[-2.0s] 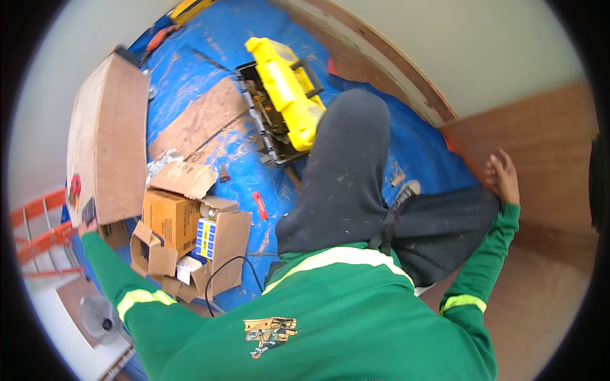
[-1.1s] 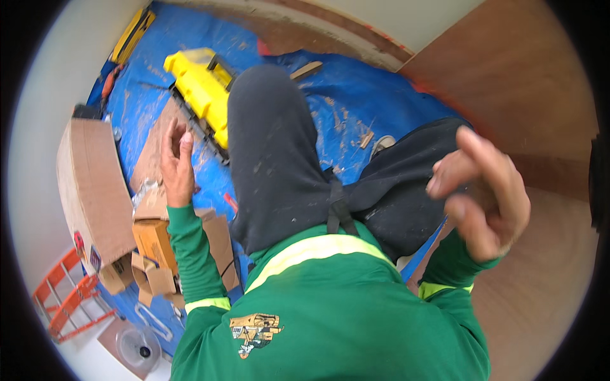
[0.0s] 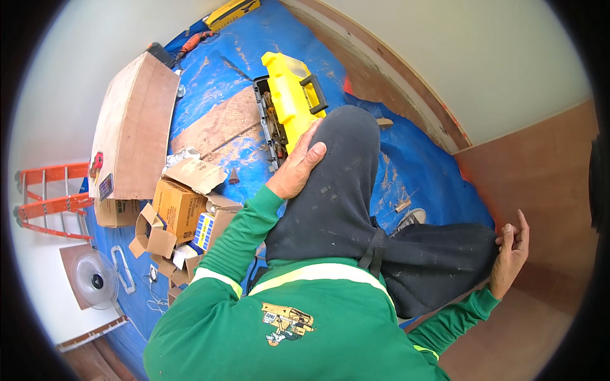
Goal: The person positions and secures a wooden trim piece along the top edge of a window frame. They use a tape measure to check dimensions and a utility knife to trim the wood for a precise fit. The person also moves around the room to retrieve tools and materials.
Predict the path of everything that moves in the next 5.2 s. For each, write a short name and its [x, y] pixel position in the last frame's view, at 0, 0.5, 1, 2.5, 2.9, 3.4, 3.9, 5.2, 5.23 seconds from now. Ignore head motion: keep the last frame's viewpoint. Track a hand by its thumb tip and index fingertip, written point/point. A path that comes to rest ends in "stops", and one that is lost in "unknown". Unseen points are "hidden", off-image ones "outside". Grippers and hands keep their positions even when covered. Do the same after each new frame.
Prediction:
red tape measure: [96, 164] [96, 164] [96, 164] [99, 159] [98, 149] [98, 132] [98, 108] [325, 59] [332, 57]
left hand: [321, 145]/[320, 122] [302, 145]/[310, 139] [308, 148]/[310, 136] [98, 154]/[88, 155] [125, 103]/[119, 103] [127, 90]/[127, 89] [85, 119]/[90, 105] [303, 43]/[340, 44] [312, 41]/[348, 44]
right hand: [510, 224]/[518, 210] [484, 207]/[494, 193] [485, 206]/[494, 194] [489, 193]/[491, 187] [489, 216]/[498, 214] [503, 227]/[508, 222] unknown

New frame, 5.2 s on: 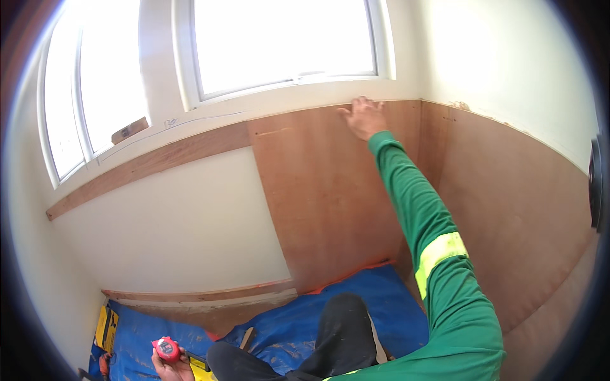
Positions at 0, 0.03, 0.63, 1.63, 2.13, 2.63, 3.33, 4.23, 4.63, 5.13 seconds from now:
red tape measure: [167, 349] [168, 346] [212, 315] hidden outside hidden hidden hidden hidden hidden
left hand: [154, 349]/[164, 338] [155, 346]/[166, 335] [196, 314]/[210, 305] unknown

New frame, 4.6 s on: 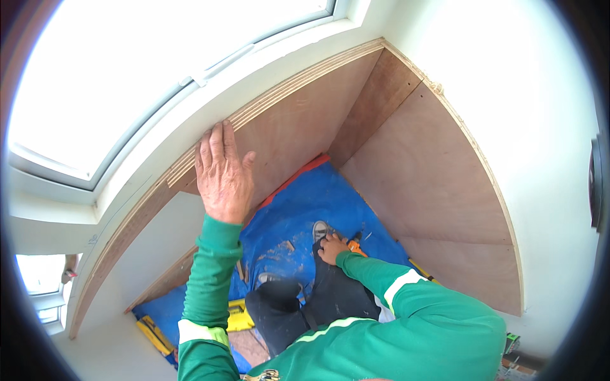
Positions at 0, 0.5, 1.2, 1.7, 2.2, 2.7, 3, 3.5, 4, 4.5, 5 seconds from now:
left hand: [248, 154]/[229, 119] [315, 111]/[301, 78] [365, 77]/[361, 54] [277, 138]/[262, 103] [207, 194]/[184, 166] [197, 165]/[199, 177] [222, 205]/[216, 202] [287, 296]/[282, 294] [268, 301]/[269, 297] [278, 317]/[282, 313] [277, 296]/[282, 293]
right hand: [321, 251]/[324, 244] [369, 260]/[371, 261] [387, 256]/[386, 256] [388, 236]/[386, 237] [386, 252]/[386, 252] [378, 261]/[376, 262] [375, 253]/[377, 250] [324, 279]/[331, 268] [311, 273]/[319, 267] [302, 262]/[308, 256] [324, 248]/[323, 233]

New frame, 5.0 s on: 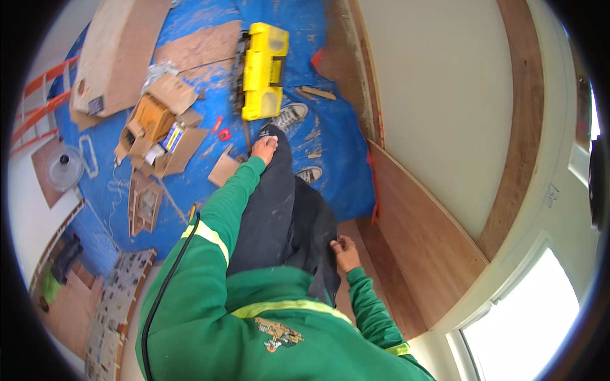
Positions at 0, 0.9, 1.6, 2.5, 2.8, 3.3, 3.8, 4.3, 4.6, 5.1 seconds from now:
wooden hand plane: [318, 92] [341, 145] [412, 305] [422, 321] [421, 318] [431, 303] [448, 289] [428, 306] [420, 313] [450, 279]
left hand: [275, 137]/[274, 140] [336, 150]/[336, 136] [403, 305]/[413, 292] [473, 175]/[473, 194] [477, 185]/[472, 211] [487, 217]/[486, 246] [487, 219]/[487, 243] [479, 204]/[480, 224] [481, 217]/[482, 236] [487, 229]/[487, 247]
right hand: [332, 241]/[340, 237] [309, 219]/[336, 221] [410, 310]/[408, 286] [427, 314]/[422, 314] [425, 310]/[421, 311] [437, 297]/[424, 295] [454, 283]/[436, 278] [423, 314]/[413, 314] [423, 311]/[414, 313] [455, 276]/[437, 271]

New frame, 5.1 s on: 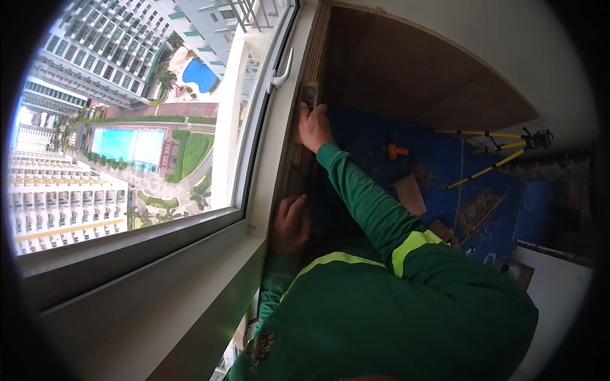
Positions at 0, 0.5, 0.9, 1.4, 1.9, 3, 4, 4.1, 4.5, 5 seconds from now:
wooden hand plane: [308, 100] [327, 16] [327, 17] [309, 94] [324, 27] [383, 139] [452, 190] [452, 177] [438, 163] [409, 236]
left hand: [305, 214]/[305, 197] [308, 217]/[304, 203] [310, 220]/[304, 203] [308, 213]/[305, 196] [310, 218]/[305, 199] [375, 164]/[358, 139] [303, 20]/[293, 12] [305, 21]/[294, 13] [305, 23]/[296, 11] [299, 14]/[295, 8]
right hand: [301, 102]/[317, 108] [317, 17]/[326, 20] [317, 15]/[324, 17] [302, 94]/[317, 100] [313, 24]/[321, 31] [379, 138]/[375, 141] [450, 189]/[446, 190] [447, 181]/[445, 181] [432, 169]/[431, 167] [404, 231]/[407, 238]

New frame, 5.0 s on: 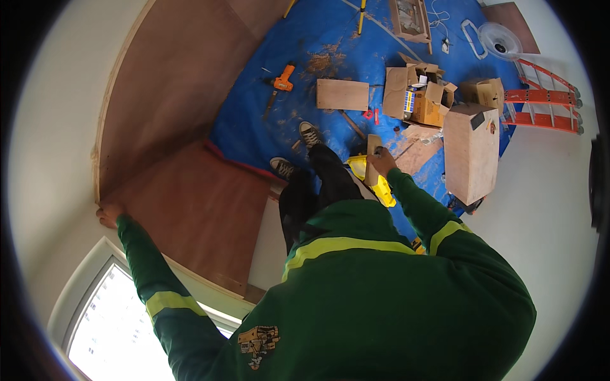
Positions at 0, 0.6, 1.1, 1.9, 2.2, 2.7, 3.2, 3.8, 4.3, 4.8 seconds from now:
wooden hand plane: [374, 155] [215, 167] [372, 149] [366, 140] [348, 96] [345, 91] [345, 91] [345, 91] hidden hidden
chisel with wooden handle: [270, 105] [270, 105] [270, 105] [270, 105] [270, 105] [270, 105] [278, 114] [212, 160] [130, 212] [122, 204]
left hand: [110, 200]/[105, 203] [217, 193]/[189, 173] [129, 184]/[111, 195] [114, 210]/[98, 208] [106, 218]/[88, 219] unknown
right hand: [365, 157]/[377, 149] [220, 168]/[218, 143] [355, 150]/[359, 132] [362, 149]/[372, 137] [351, 105]/[351, 93] [313, 95]/[308, 84] [285, 114]/[282, 110] [222, 167]/[223, 159] [139, 216]/[130, 204] [138, 208]/[126, 198]

